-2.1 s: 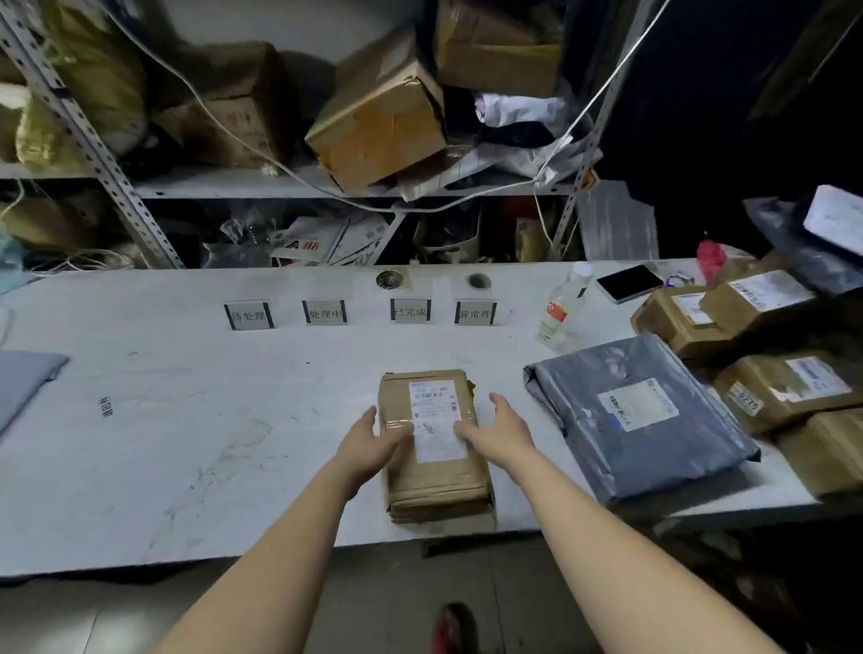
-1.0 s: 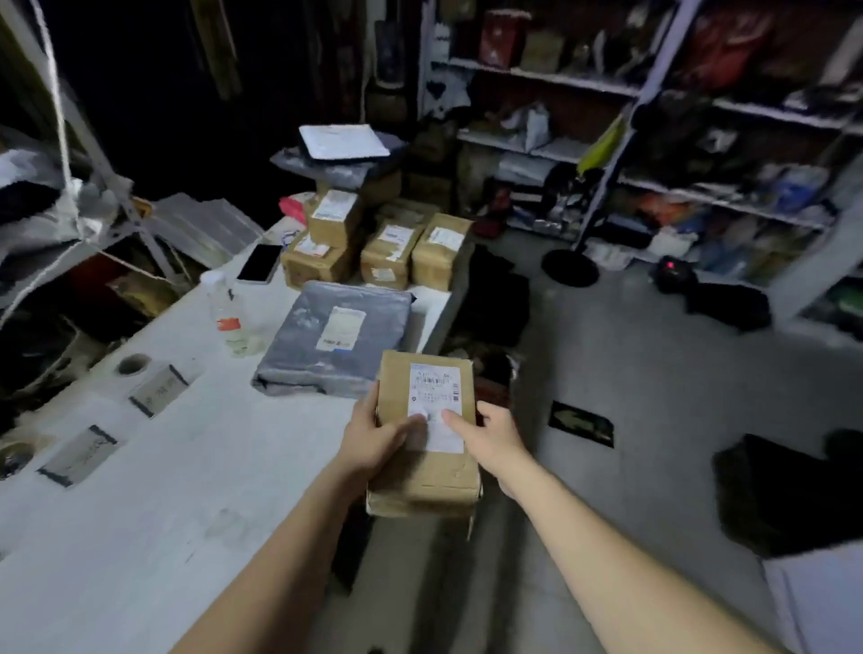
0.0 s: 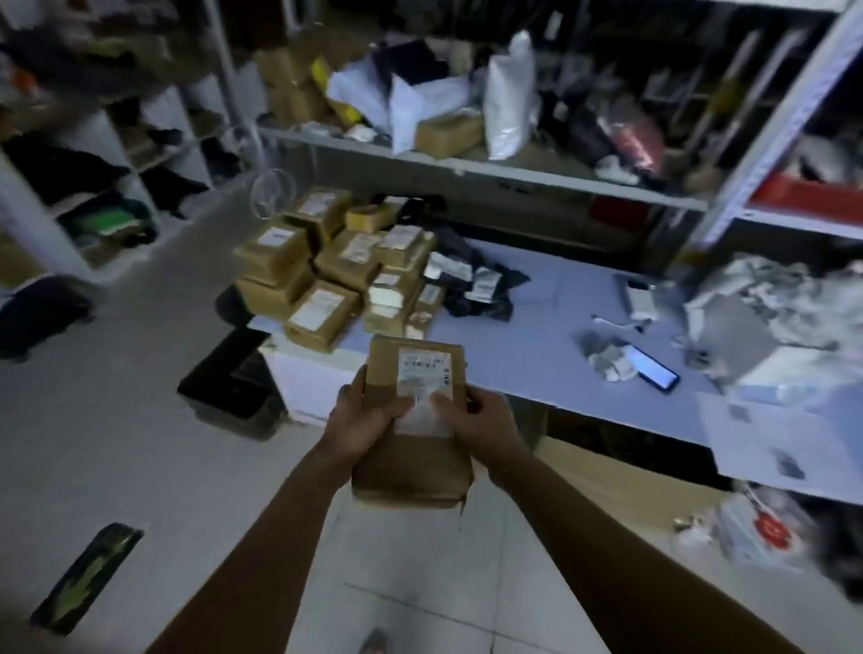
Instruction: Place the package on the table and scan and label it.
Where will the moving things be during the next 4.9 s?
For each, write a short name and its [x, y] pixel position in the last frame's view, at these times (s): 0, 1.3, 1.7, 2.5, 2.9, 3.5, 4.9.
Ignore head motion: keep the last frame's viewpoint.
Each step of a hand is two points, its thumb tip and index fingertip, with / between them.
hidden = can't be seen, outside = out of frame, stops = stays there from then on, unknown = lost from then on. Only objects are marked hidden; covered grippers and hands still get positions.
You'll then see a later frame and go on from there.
brown cardboard package: [414, 421] [571, 323] [574, 330] [585, 333] stops
black smartphone: [650, 368] [650, 368] [647, 360] [668, 323] [678, 323] [704, 317] [698, 331]
left hand: [415, 396]/[395, 366] [579, 332]/[557, 306] [582, 336]/[557, 316] [595, 338]/[553, 312] [594, 340]/[549, 308] [594, 341]/[551, 306] [584, 334]/[544, 310]
right hand: [434, 397]/[433, 395] [597, 317]/[598, 328] [637, 366]/[655, 347] [648, 332]/[664, 322] [657, 346]/[663, 322] [679, 350]/[684, 320] [634, 358]/[641, 353]

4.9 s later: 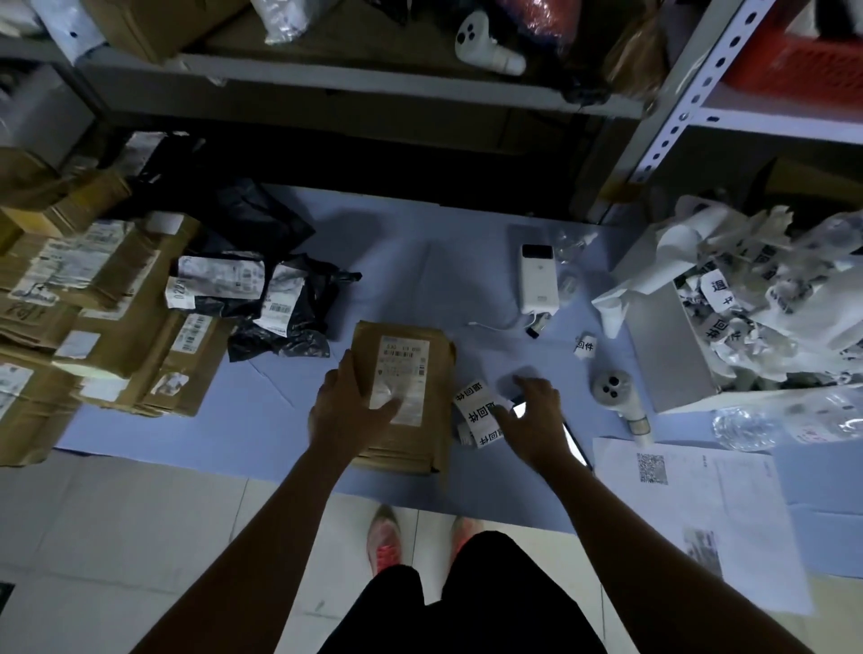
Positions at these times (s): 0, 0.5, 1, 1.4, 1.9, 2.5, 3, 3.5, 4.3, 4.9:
black smartphone: [553, 432] [538, 457] stops
roll of white return labels: [479, 414] [469, 387] [468, 382] [460, 362] [458, 384] [455, 379] [484, 365] [472, 365] stops
white return sticker: hidden hidden hidden hidden hidden [427, 356] [427, 328] [413, 335] [387, 408] [389, 416]
left hand: [402, 398]/[347, 353] [423, 387]/[417, 374] [453, 352]/[443, 333] [449, 340]/[448, 303] [436, 341]/[443, 330] [420, 329]/[426, 331] [422, 319]/[417, 300] [386, 325]/[396, 294] [370, 402]/[365, 406] [359, 420]/[347, 392]
right hand: [491, 410]/[508, 392] [485, 381]/[488, 382] [481, 386]/[478, 383] [464, 384]/[457, 369] [451, 342]/[440, 353] [445, 345]/[437, 351] [515, 343]/[534, 328] [429, 335]/[433, 309] [402, 413]/[414, 396] [430, 415]/[438, 403]

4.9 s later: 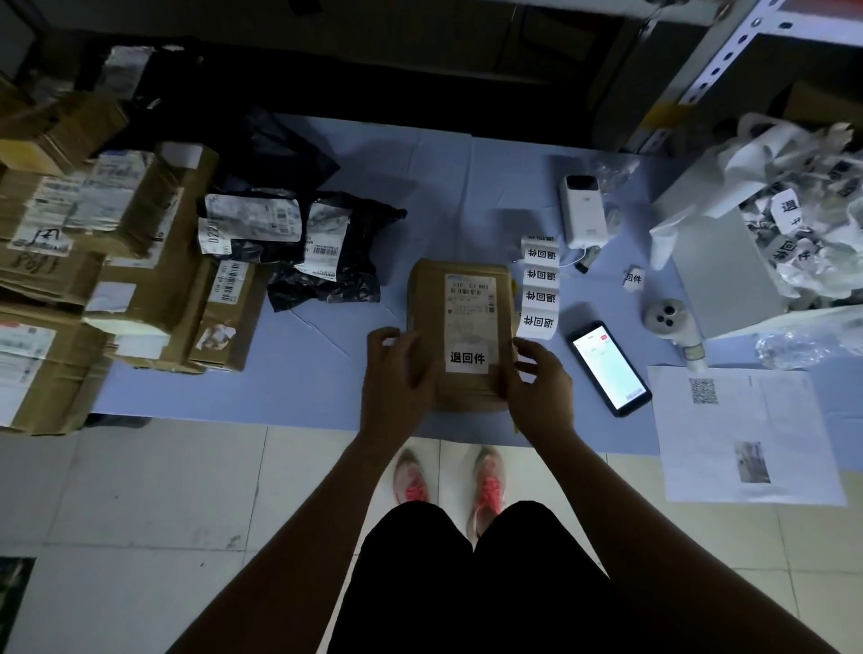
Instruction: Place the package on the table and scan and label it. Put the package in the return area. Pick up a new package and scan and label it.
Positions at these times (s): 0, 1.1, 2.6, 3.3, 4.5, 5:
brown cardboard package: [461, 336] [84, 514] outside [116, 382] outside hidden
white return sticker: [467, 357] [130, 502] outside [119, 404] outside hidden
left hand: [437, 363]/[421, 336] [36, 602]/outside outside [61, 400]/[68, 385] outside outside
right hand: [509, 353]/[512, 342] [134, 541]/[123, 506] outside [80, 395]/[109, 381] outside outside

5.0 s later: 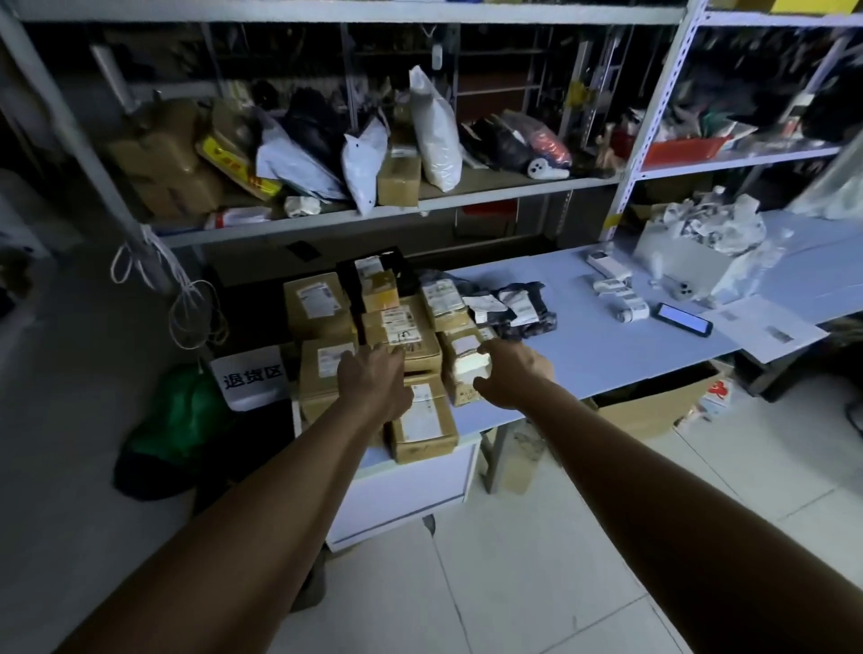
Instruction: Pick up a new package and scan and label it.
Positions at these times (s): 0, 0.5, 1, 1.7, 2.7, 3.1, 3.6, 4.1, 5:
small box with blue-marked shipping label: [444, 302] [444, 302] [447, 292] [564, 292] [615, 328] [605, 322] [605, 327] [599, 323] [591, 326]
black smartphone: [682, 320] [682, 320] [682, 320] [682, 320] [682, 320] [678, 315] [684, 320] [679, 302] [687, 305]
left hand: [407, 382]/[398, 355] [451, 305]/[441, 310] [454, 296]/[447, 291] [572, 299]/[565, 285] [638, 335]/[602, 325] [628, 329]/[597, 319] [623, 335]/[590, 322] [621, 335]/[588, 317] [612, 339]/[576, 320]
right hand: [476, 375]/[477, 347] [488, 315]/[490, 304] [460, 295]/[459, 296] [582, 295]/[572, 287] [650, 311]/[643, 300] [665, 319]/[667, 303] [673, 325]/[668, 307] [660, 304]/[656, 296] [678, 325]/[650, 299]

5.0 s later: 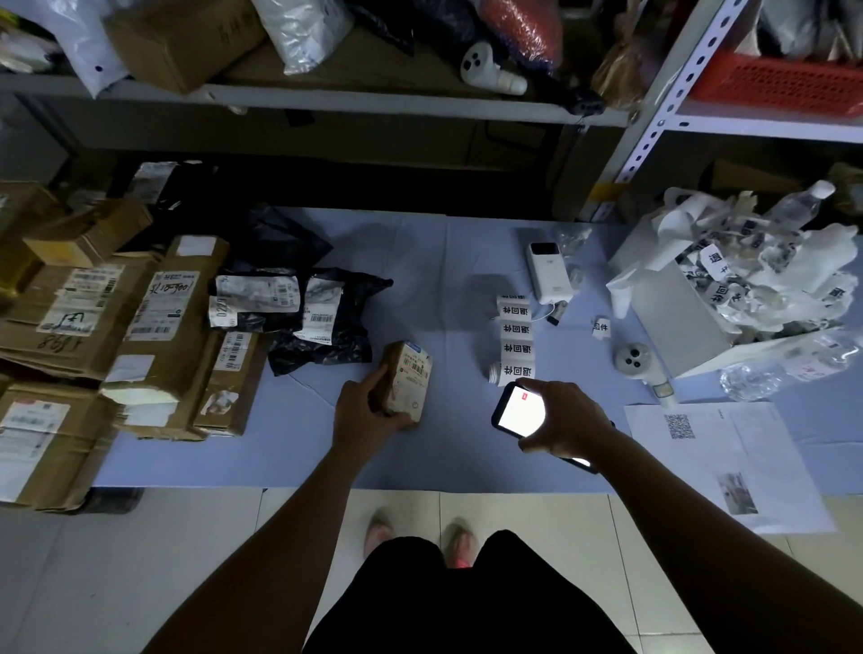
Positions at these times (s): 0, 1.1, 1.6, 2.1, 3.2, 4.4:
small box with blue-marked shipping label: [406, 382] [451, 382] stops
black smartphone: [542, 425] [582, 424] stops
roll of white return labels: [514, 345] [514, 345] [514, 345] [497, 340] [514, 345] [518, 351]
left hand: [412, 421]/[384, 366] [458, 414]/[431, 376] [456, 410]/[431, 371] [488, 297]/[473, 287] [513, 302]/[514, 293] [507, 304]/[512, 310]
right hand: [515, 447]/[517, 375] [549, 422]/[579, 392] [517, 331]/[537, 317] [498, 351]/[497, 331] [526, 308]/[517, 307] [538, 311]/[534, 319]

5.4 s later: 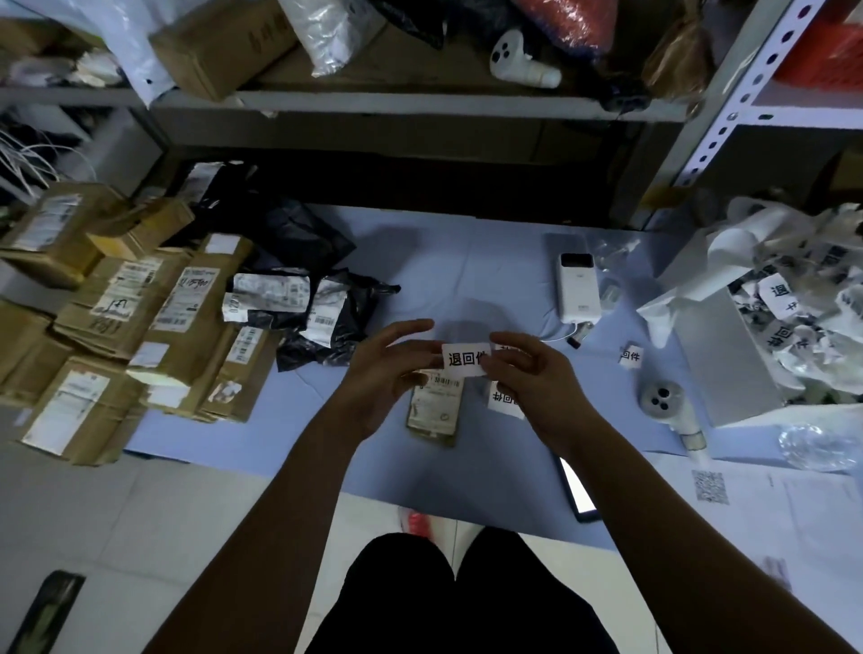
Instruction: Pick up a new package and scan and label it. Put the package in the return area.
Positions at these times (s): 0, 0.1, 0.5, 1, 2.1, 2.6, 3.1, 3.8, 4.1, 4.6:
small box with blue-marked shipping label: [436, 402] [436, 402] [436, 402] [436, 402] outside outside outside [146, 354] [182, 372] [99, 348]
white return sticker: [467, 359] [462, 367] [437, 413] [432, 415] outside outside outside [143, 363] [179, 381] [96, 354]
left hand: [434, 352]/[435, 326] [435, 360]/[437, 343] [424, 407]/[422, 389] [421, 409]/[412, 401] outside outside outside [137, 368]/[144, 352] [171, 385]/[180, 374] [83, 356]/[95, 341]
right hand: [483, 362]/[488, 341] [480, 371]/[488, 351] [449, 418]/[454, 412] [440, 417]/[452, 412] outside outside outside [141, 365]/[153, 355] [178, 384]/[190, 377] [113, 363]/[124, 350]

